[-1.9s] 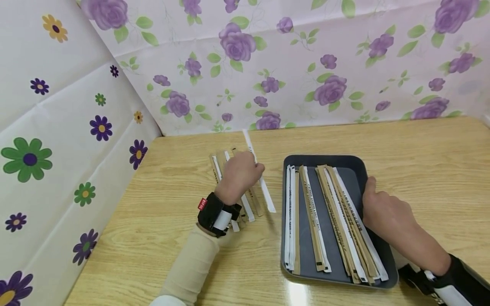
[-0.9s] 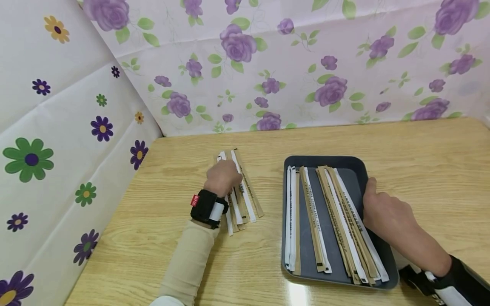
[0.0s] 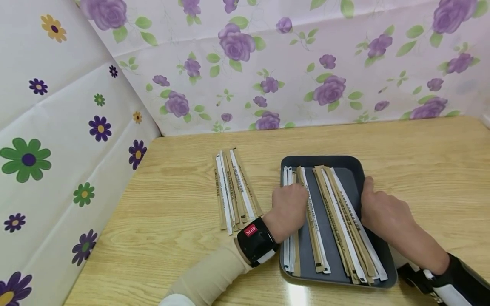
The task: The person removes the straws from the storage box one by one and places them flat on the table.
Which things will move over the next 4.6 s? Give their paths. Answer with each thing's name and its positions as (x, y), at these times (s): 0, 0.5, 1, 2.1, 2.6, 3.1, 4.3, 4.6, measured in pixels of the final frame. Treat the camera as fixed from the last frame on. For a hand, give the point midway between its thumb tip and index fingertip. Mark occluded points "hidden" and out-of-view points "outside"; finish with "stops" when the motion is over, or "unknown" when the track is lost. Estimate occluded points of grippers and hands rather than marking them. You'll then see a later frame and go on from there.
white paper-wrapped straw: (286, 217) (286, 217) (294, 224) (267, 171) (237, 174) (233, 179) (233, 186) (233, 186)
left hand: (294, 203) (292, 213) (298, 212) (258, 163) (229, 168) (225, 175) (299, 217) (299, 212)

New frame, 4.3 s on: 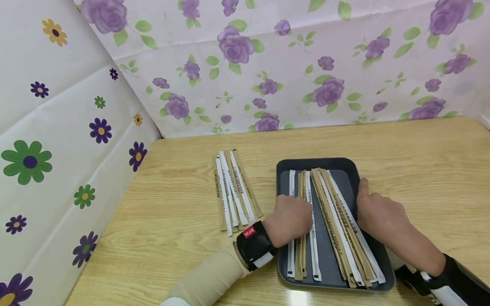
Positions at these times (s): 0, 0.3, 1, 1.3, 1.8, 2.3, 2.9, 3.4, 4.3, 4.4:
brown paper-wrapped straw: (303, 224) (301, 218) (289, 190) (275, 182) (260, 185) (240, 186) (241, 188) (241, 188) hidden hidden
brown paper-wrapped straw: (299, 226) (299, 226) (299, 226) (299, 226) (299, 226) (299, 226) (299, 226) (305, 222) (300, 209) (300, 209)
left hand: (298, 217) (298, 213) (281, 185) (268, 177) (252, 173) (233, 178) (294, 193) (300, 219) (295, 199) (294, 198)

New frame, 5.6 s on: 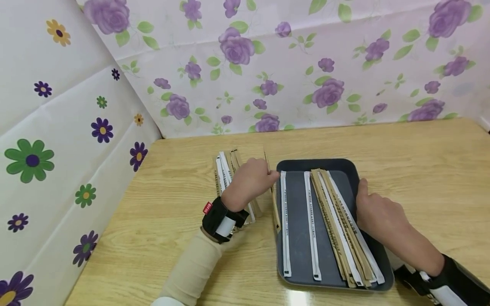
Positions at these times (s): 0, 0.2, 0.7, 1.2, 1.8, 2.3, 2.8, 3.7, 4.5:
brown paper-wrapped straw: (271, 190) (266, 187) (248, 184) (237, 186) (239, 187) (239, 187) (239, 187) hidden hidden
white paper-wrapped straw: (286, 224) (286, 224) (286, 224) (286, 224) (285, 224) (295, 228) (303, 221) (263, 182) (247, 183)
left hand: (263, 177) (259, 176) (241, 174) (232, 177) (288, 206) (295, 219) (300, 209) (255, 171) (242, 175)

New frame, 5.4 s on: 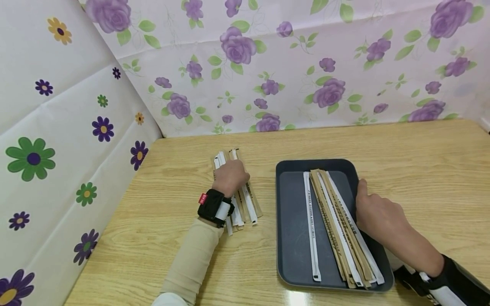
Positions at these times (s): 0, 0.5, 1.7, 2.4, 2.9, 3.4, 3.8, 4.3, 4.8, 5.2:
white paper-wrapped straw: (312, 226) (312, 226) (305, 214) (276, 186) (257, 179) (243, 191) stops
brown paper-wrapped straw: hidden hidden hidden hidden hidden hidden hidden (328, 227) (328, 227) (317, 228)
left hand: (238, 176) (294, 196) (300, 205) (268, 178) (250, 172) (241, 181) (251, 175) (300, 197) (318, 226) (310, 224)

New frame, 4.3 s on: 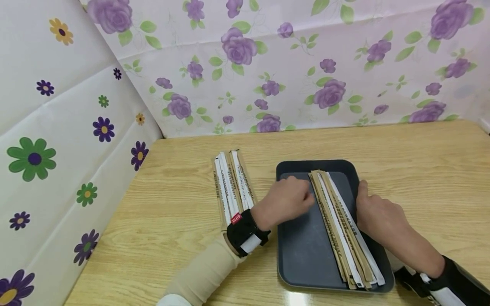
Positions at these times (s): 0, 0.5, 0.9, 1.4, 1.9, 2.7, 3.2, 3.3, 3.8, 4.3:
brown paper-wrapped straw: (328, 228) (328, 228) (318, 228) (311, 214) (298, 200) (244, 174) (240, 180) (238, 182) (235, 187) (236, 188)
left hand: (300, 197) (318, 227) (310, 225) (304, 214) (293, 193) (239, 165) (234, 169) (233, 170) (231, 182) (296, 195)

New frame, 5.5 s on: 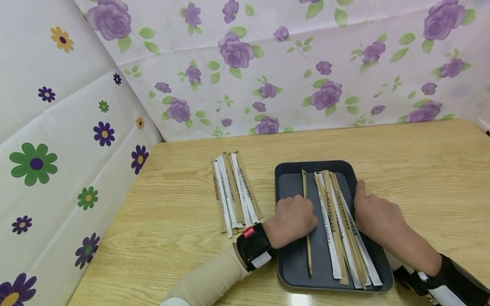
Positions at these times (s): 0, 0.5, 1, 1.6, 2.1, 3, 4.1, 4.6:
brown paper-wrapped straw: (307, 223) (299, 207) (285, 192) (270, 182) (260, 177) (242, 187) stops
brown paper-wrapped straw: hidden hidden hidden (332, 228) (332, 228) (332, 228) (317, 228) (302, 215)
left hand: (302, 217) (291, 199) (276, 186) (261, 178) (252, 175) (239, 184) (317, 224) (303, 203)

